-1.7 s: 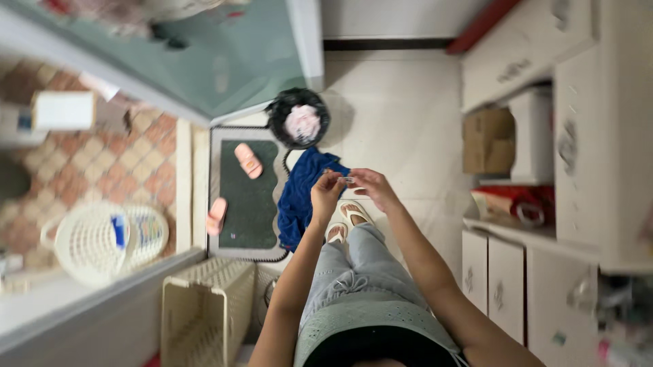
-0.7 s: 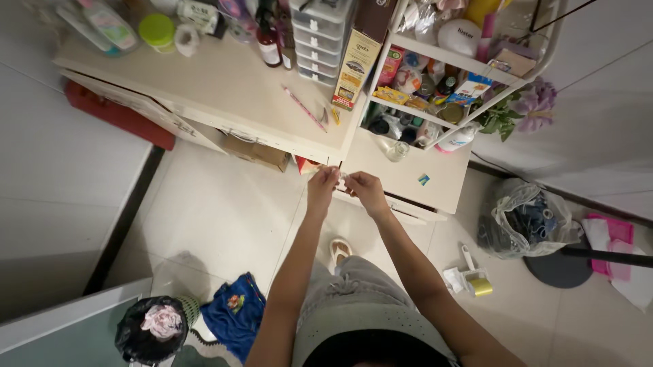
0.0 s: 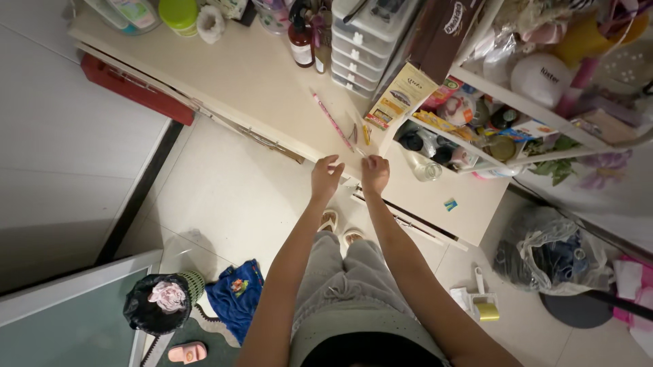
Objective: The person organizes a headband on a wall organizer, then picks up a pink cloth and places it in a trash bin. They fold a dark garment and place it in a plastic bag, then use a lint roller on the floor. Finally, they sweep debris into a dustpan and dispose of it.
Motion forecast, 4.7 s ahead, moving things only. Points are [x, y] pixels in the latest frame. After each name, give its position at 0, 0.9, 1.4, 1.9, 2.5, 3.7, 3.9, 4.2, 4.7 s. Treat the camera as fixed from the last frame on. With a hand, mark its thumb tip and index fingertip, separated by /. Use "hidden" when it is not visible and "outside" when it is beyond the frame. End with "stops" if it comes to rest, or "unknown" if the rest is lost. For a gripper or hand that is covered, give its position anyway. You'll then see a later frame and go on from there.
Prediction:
left hand: [343, 165]/[337, 156] [228, 283]/[210, 290] [179, 299]/[162, 314] [179, 293]/[168, 311] [168, 327]/[158, 354] [461, 340]/[499, 340] [489, 335]/[523, 323] [503, 322]/[530, 302] [493, 287]/[507, 285]
right hand: [365, 160]/[370, 158] [239, 240]/[235, 236] [199, 248]/[193, 244] [204, 224]/[195, 225] [147, 282]/[138, 282] outside outside outside [494, 331]/[493, 331]

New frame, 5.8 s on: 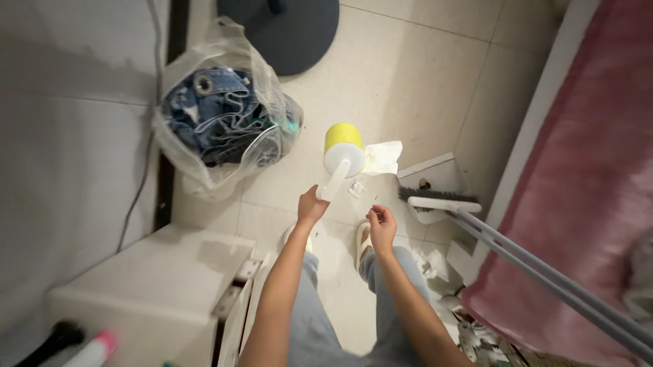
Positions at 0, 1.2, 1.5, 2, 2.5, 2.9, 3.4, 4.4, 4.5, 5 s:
yellow lint roller with white handle: [341, 158] outside outside outside outside outside outside outside outside outside
white paper scrap: [383, 157] [394, 166] stops
left hand: [329, 197]/[318, 184] outside outside outside outside outside outside outside outside outside
right hand: [369, 210]/[372, 204] outside outside outside outside outside outside outside outside outside

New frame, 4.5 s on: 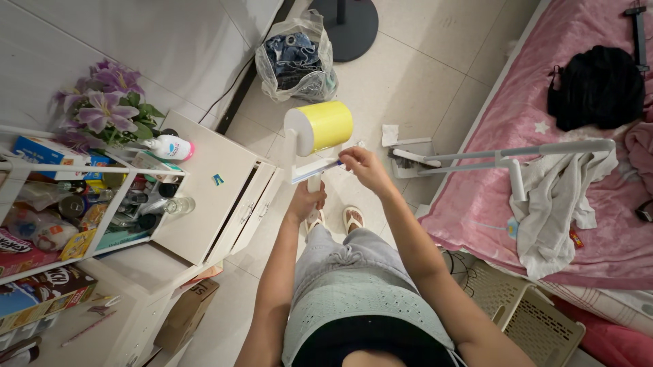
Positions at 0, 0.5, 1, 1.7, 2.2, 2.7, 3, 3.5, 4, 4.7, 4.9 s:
yellow lint roller with white handle: [316, 143] [312, 140] [310, 133] [295, 119] [279, 110] [250, 152] [229, 153] [234, 148] [236, 179] [176, 242] [174, 242]
small teal clip: [218, 179] [218, 179] [218, 179] [218, 179] [218, 179] [218, 179] [218, 179] [224, 179] [217, 220] [182, 260] [180, 259]
left hand: [324, 194]/[322, 193] [322, 189]/[319, 187] [322, 185]/[321, 182] [318, 175]/[316, 174] [321, 156]/[318, 156] [281, 189]/[268, 189] [261, 198]/[247, 190] [232, 181]/[224, 181] [221, 215]/[220, 218] [190, 255]/[190, 256] [189, 253]/[187, 254]
right hand: [342, 157]/[339, 156] [360, 136]/[360, 151] [398, 121]/[396, 139] [356, 162]/[362, 144] [331, 183]/[334, 190] [288, 193]/[284, 190] [251, 184]/[252, 186] [250, 178]/[253, 176] [261, 206]/[264, 205] [206, 257]/[211, 255] [203, 254]/[209, 252]

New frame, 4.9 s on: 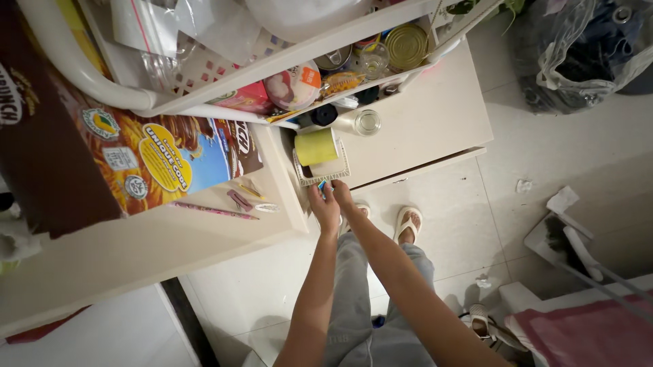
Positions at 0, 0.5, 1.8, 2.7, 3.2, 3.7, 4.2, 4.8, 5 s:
small teal clip: [321, 187] [341, 176] [364, 154] stops
clear plastic bag of jeans: [587, 51] [587, 51] [587, 51] [587, 51] [587, 51] [601, 40] [578, 74] [586, 71] [595, 66]
left hand: [328, 184]/[322, 181] [344, 176]/[342, 178] [438, 167]/[437, 159] [587, 89]/[585, 85] [564, 47]/[545, 32] [559, 70]/[554, 71] [537, 114]/[532, 116] [515, 86]/[519, 83] [504, 83]/[507, 82]
right hand: [322, 185]/[326, 184] [343, 180]/[345, 175] [470, 179]/[469, 174] [625, 111]/[622, 109] [590, 47]/[588, 46] [564, 27]/[574, 13] [520, 83]/[520, 83] [538, 76]/[541, 78] [561, 67]/[564, 70]

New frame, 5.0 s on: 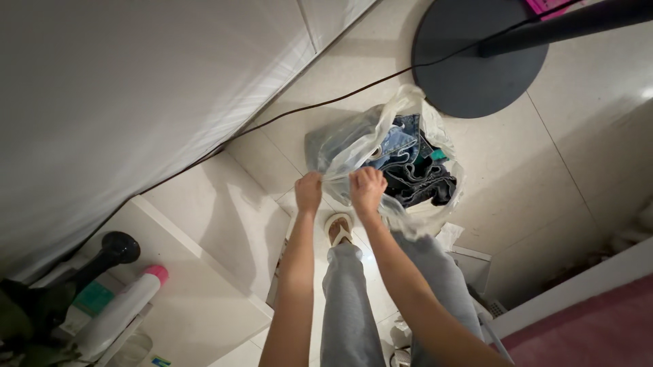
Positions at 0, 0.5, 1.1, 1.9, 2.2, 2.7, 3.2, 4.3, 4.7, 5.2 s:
clear plastic bag of jeans: [388, 161] [386, 165] [379, 161] [380, 158] [311, 152] [287, 139] [271, 135] stops
left hand: [318, 180]/[322, 177] [334, 183]/[334, 181] [305, 188]/[305, 186] [312, 190]/[311, 186] [236, 195]/[234, 192] [237, 192]/[231, 187] [286, 206]/[262, 191] outside outside outside
right hand: [351, 175]/[355, 177] [346, 189]/[348, 190] [461, 165]/[460, 163] [437, 159]/[439, 163] [365, 128]/[369, 135] [324, 124]/[326, 119] [370, 191]/[385, 173] outside outside outside

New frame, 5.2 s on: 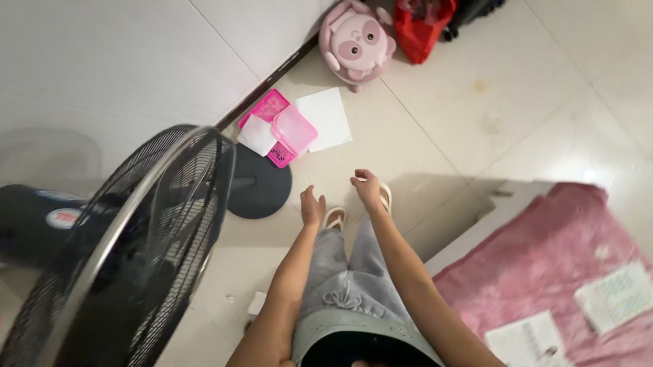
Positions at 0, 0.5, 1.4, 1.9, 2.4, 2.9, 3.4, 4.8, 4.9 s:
white folded cloth: [257, 135] [257, 135] [260, 140] [288, 102] [337, 101] [335, 99] [327, 102] [293, 190] [281, 226]
pink-edged mesh pouch: [295, 129] [295, 129] [300, 128] [316, 94] [334, 77] [335, 79] [329, 82] [300, 164] [288, 201]
pink perforated plastic lid: [272, 124] [272, 124] [272, 124] [272, 124] [272, 124] [283, 121] [310, 120] [301, 233] [290, 278]
left hand: [323, 195]/[311, 183] [304, 156]/[292, 154] [265, 152]/[262, 153] [301, 110]/[300, 110] [316, 137]/[314, 134] [293, 145]/[290, 145] [318, 143]/[316, 152] [308, 247]/[301, 250] [303, 284]/[297, 289]
right hand: [351, 177]/[356, 169] [339, 144]/[343, 141] [322, 130]/[324, 128] [311, 131]/[310, 126] [345, 102]/[344, 97] [343, 103]/[344, 99] [337, 106]/[337, 103] [320, 185]/[323, 178] [306, 218]/[311, 207]

